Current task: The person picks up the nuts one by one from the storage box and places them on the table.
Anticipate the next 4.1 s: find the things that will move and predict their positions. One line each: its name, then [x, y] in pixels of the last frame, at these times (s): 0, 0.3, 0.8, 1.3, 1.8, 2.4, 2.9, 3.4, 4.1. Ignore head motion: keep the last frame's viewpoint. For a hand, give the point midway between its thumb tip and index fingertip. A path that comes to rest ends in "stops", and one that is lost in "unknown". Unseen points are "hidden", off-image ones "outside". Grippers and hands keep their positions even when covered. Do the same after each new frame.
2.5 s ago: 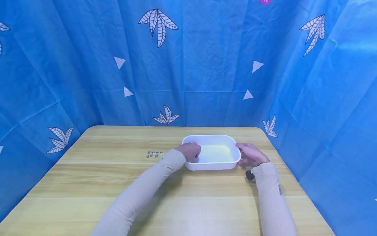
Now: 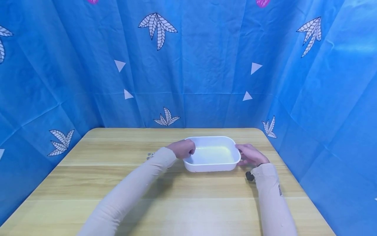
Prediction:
small metal nut: [190, 154] [189, 153] [187, 152] [183, 147] [174, 147] [165, 152] hidden hidden hidden
left hand: [188, 155] [188, 154] [187, 153] [183, 150] [173, 150] [163, 154] [160, 157] stops

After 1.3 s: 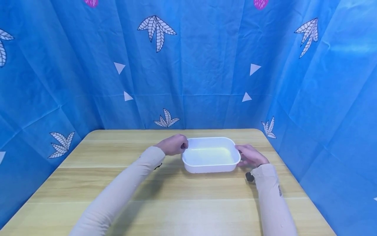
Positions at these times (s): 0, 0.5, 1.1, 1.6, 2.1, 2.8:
small metal nut: [183, 148] [174, 148] [165, 154] hidden hidden hidden
left hand: [183, 151] [173, 151] [163, 155] [160, 158] stops

